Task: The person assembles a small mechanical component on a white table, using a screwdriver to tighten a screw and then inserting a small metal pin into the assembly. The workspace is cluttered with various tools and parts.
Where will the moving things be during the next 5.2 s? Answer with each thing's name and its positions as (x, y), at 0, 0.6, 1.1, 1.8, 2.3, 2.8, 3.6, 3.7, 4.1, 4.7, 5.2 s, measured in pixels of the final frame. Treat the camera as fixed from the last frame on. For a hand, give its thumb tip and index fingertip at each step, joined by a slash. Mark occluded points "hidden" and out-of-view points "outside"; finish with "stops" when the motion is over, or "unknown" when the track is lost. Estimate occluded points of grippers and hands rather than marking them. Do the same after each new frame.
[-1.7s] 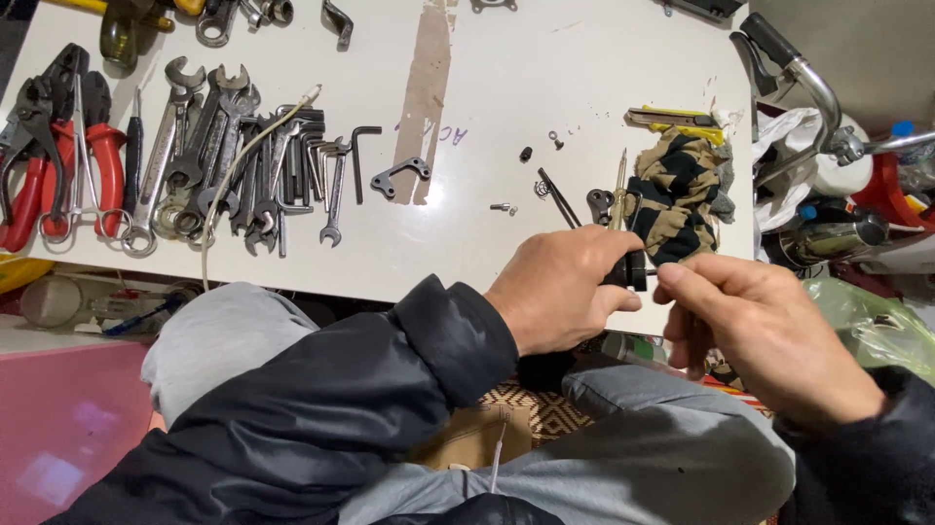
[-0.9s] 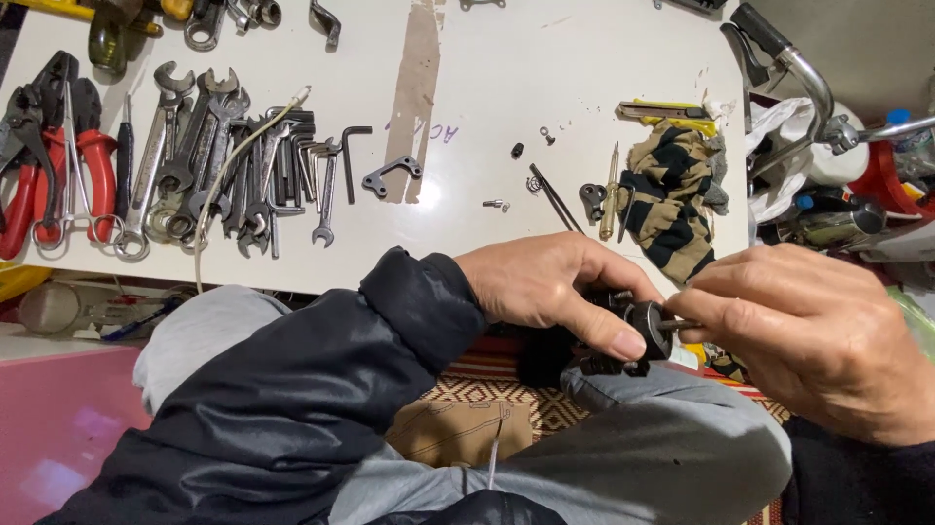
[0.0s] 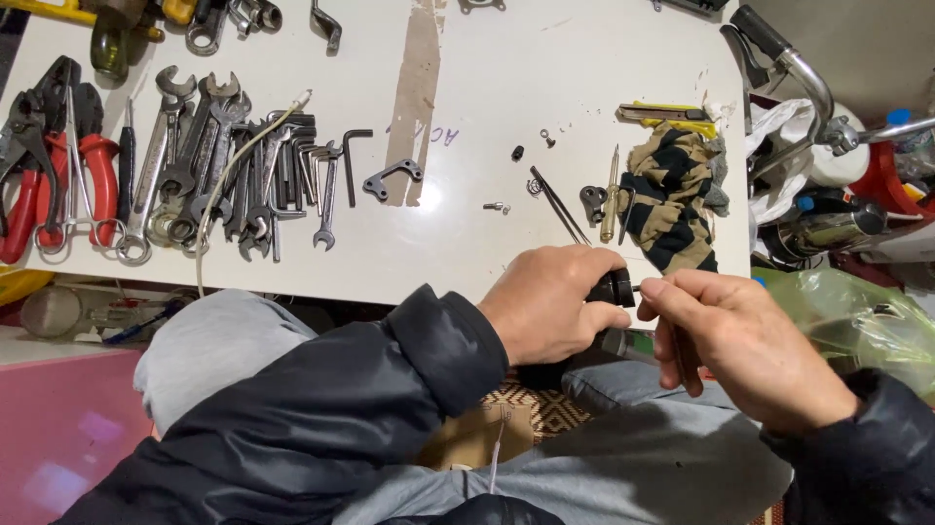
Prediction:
black brake caliper body: (612, 289) (638, 318) (635, 353) (635, 318) (626, 312) (580, 206) (554, 182) (553, 191) (542, 213) (521, 221) (494, 226)
dark hex key: (678, 338) (682, 313) (683, 340) (684, 310) (687, 291) (550, 283) (571, 279) stops
left hand: (616, 314)/(611, 280) (634, 346)/(661, 320) (632, 364)/(654, 361) (652, 354)/(639, 327) (645, 325)/(644, 319) (581, 160)/(600, 201) (526, 144)/(563, 188) (525, 153)/(563, 197) (514, 180)/(551, 222) (497, 190)/(523, 236) (473, 200)/(473, 239)
right hand: (654, 286)/(648, 333) (689, 330)/(680, 312) (703, 344)/(684, 320) (688, 322)/(671, 299) (690, 299)/(672, 283) (582, 276)/(579, 271) (595, 238)/(613, 171) (585, 242)/(613, 154) (546, 246)/(554, 186) (529, 247)/(533, 206) (498, 247)/(507, 220)

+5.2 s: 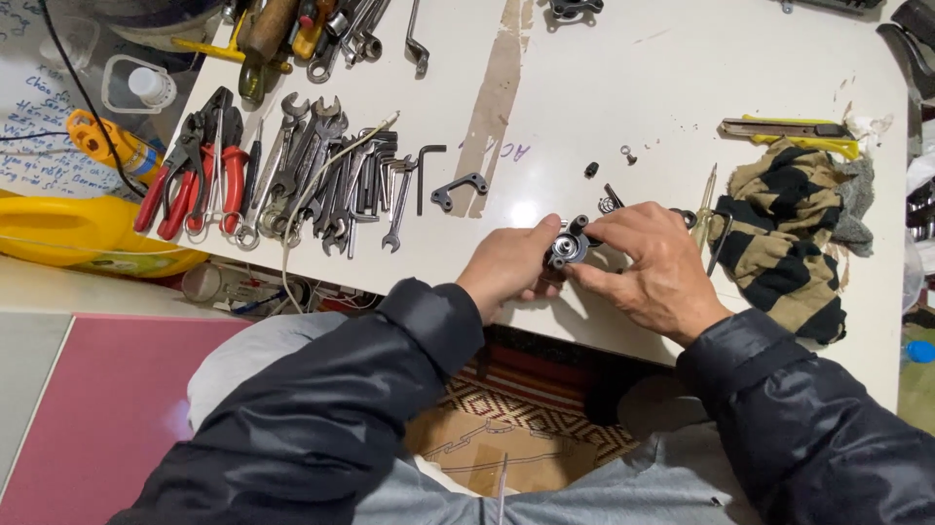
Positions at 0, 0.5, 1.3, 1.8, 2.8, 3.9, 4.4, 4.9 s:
black brake caliper body: (568, 246) (567, 245) (586, 255) (586, 255) (563, 250) (564, 254) stops
small ball bearing ring: (606, 206) (606, 206) (606, 206) (606, 206) (569, 252) hidden hidden hidden
left hand: (550, 217)/(550, 256) (552, 230)/(549, 250) (569, 158)/(571, 150) (585, 160)/(577, 165) (570, 234)/(565, 251) (538, 245)/(548, 263) (550, 246)/(554, 258) (550, 247)/(557, 258)
right hand: (572, 268)/(585, 240) (572, 263)/(582, 227) (685, 227)/(691, 225) (660, 227)/(665, 207) (596, 268)/(588, 244) (593, 265)/(575, 247) (589, 266)/(575, 248) (584, 267)/(577, 253)

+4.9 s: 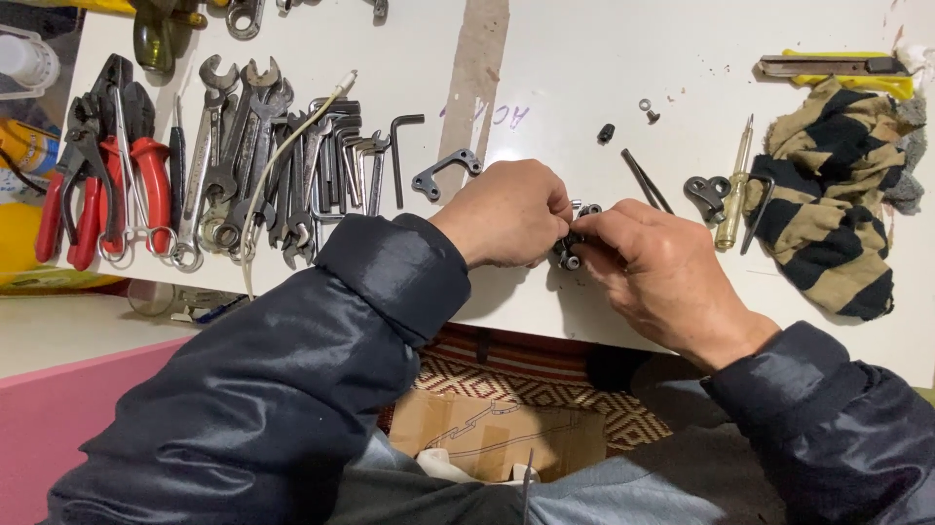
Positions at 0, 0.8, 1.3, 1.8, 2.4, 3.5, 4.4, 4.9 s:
black brake caliper body: (574, 242) (578, 243) (578, 243) (580, 243) (591, 244) (603, 249) (581, 260) (581, 260)
round black metal cap: (717, 187) (717, 187) (717, 187) (717, 187) hidden (735, 195) (657, 214) (640, 197)
left hand: (546, 226)/(555, 237) (570, 227)/(552, 230) (563, 235)/(555, 239) (565, 237)/(561, 238) (570, 242)/(561, 243) (568, 254)/(564, 233) (643, 218)/(633, 197) (619, 199)/(637, 182)
right hand: (588, 251)/(579, 234) (605, 255)/(596, 239) (600, 253)/(593, 241) (601, 257)/(595, 239) (654, 232)/(645, 216) (744, 215)/(740, 180) (662, 244)/(649, 199) (625, 238)/(658, 187)

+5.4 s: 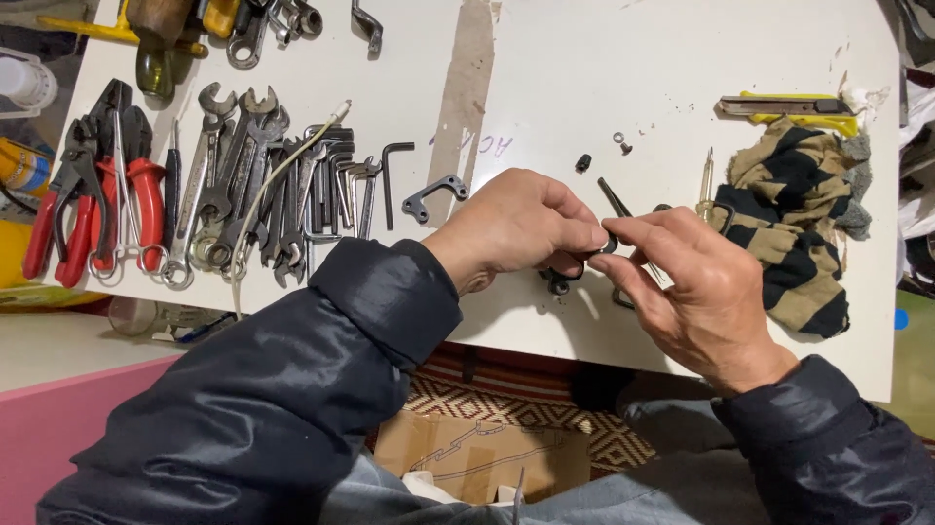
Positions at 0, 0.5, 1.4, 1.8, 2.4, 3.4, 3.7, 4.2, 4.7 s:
black brake caliper body: (557, 280) (560, 273) (565, 263) (567, 262) stops
round black metal cap: (606, 242) (592, 252) (575, 261) (577, 260) (577, 260) (575, 260) (574, 261) (576, 260) (606, 249)
left hand: (595, 239)/(590, 246) (584, 244)/(578, 255) (556, 250)/(555, 247) (553, 254)/(547, 253) (556, 254)/(549, 256) (556, 253)/(552, 256) (558, 252)/(552, 257) (557, 252)/(553, 258) (548, 243)/(544, 254)
right hand: (605, 257)/(611, 225) (596, 267)/(600, 234) (572, 271)/(576, 247) (571, 269)/(575, 245) (574, 272)/(578, 248) (572, 276)/(578, 252) (571, 275)/(577, 250) (576, 274)/(583, 246) (612, 272)/(610, 239)

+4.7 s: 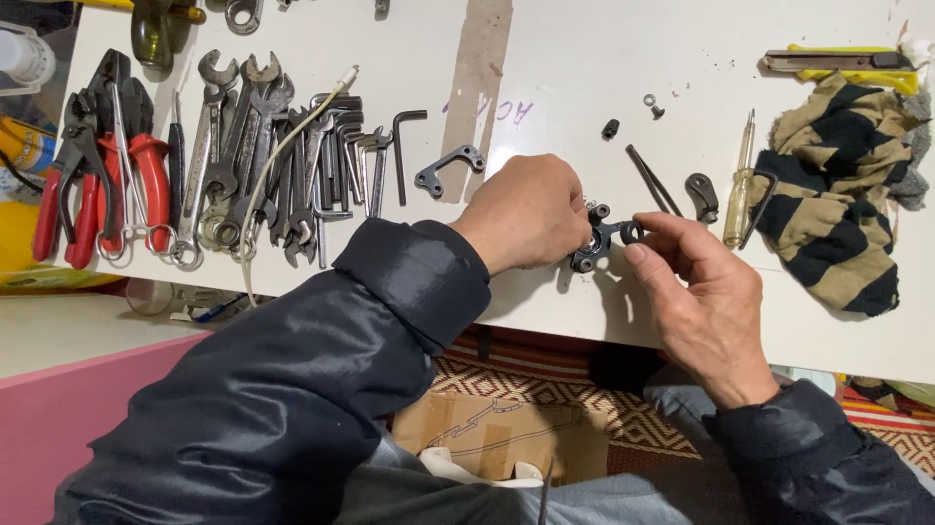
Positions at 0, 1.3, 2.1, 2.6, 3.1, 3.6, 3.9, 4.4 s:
round black metal cap: (631, 232) (599, 247) stops
right hand: (637, 257)/(636, 221) (604, 268)/(599, 235) (597, 253)/(601, 230) stops

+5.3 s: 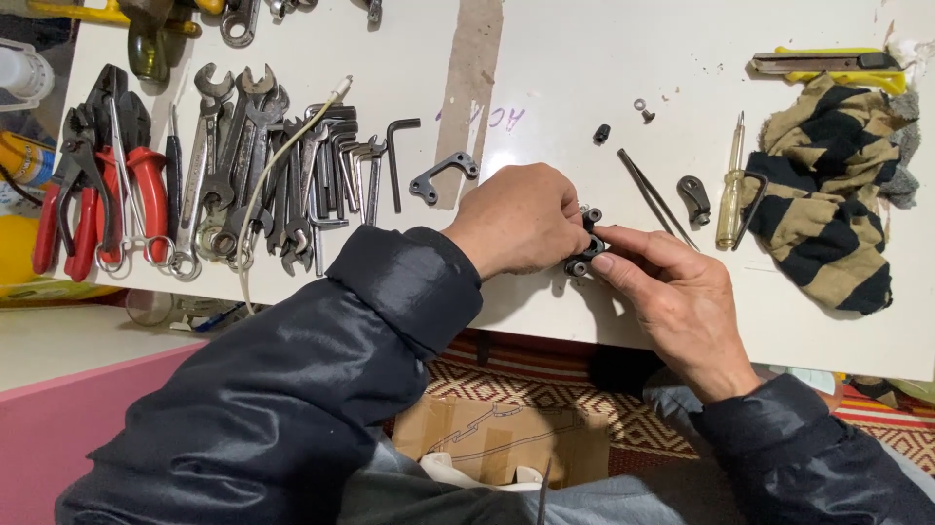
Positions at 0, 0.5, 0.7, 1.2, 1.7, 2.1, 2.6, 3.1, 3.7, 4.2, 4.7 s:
left hand: (572, 239)/(563, 248) (571, 238)/(566, 245) (570, 240)/(566, 244) (571, 235)/(564, 245) (569, 233)/(557, 247) (570, 230)/(556, 246) (573, 233)/(557, 245) (569, 230)/(557, 245) (569, 218)/(564, 230) (574, 236)/(569, 239) (574, 236)/(567, 243)
right hand: (593, 262)/(598, 237) (596, 257)/(600, 233) (598, 262)/(610, 231) (604, 250)/(607, 242) (600, 249)/(605, 240) (603, 251)/(603, 239) (600, 252)/(600, 237) (592, 272)/(602, 237) (609, 262)/(625, 229) (588, 268)/(606, 238) (591, 264)/(606, 235)

